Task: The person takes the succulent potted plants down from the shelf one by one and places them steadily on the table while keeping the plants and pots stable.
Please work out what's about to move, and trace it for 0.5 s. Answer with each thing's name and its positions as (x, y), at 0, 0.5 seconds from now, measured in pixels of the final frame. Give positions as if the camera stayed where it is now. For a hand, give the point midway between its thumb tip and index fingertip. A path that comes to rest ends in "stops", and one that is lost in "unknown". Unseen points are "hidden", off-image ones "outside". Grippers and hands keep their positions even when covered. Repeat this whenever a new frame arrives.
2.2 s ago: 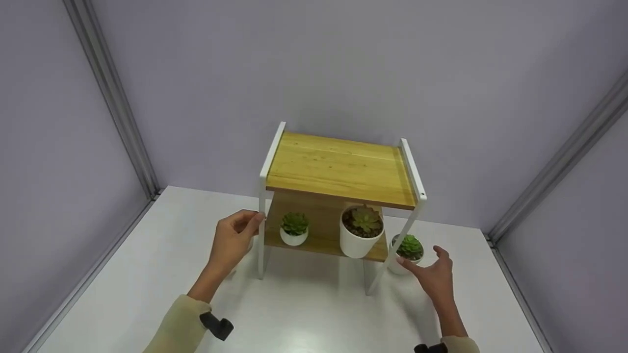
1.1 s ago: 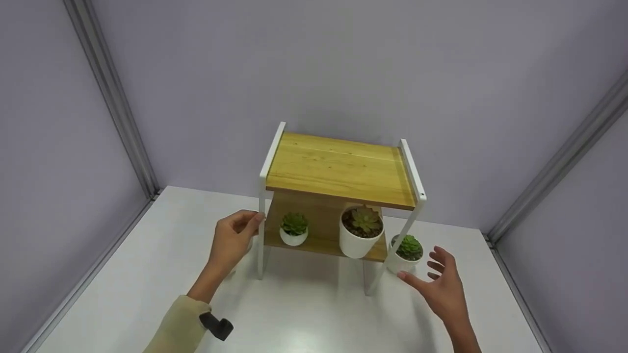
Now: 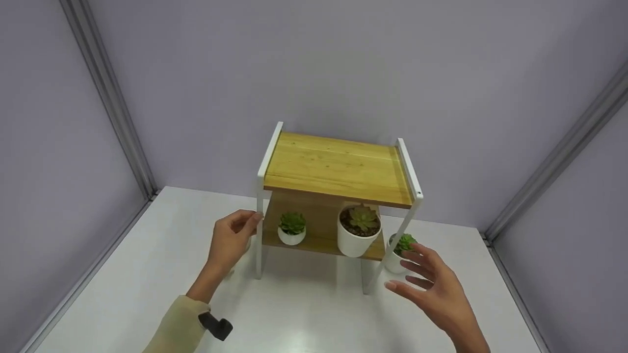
right hand: (398, 259) (384, 258)

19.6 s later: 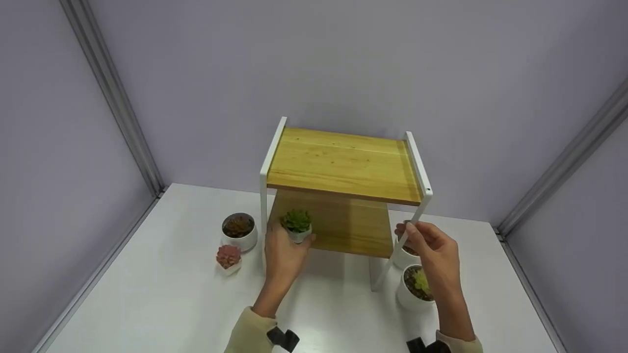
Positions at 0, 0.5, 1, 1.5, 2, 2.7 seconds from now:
left hand: (299, 223) (301, 221) (303, 223) (303, 223) (305, 222) (308, 233)

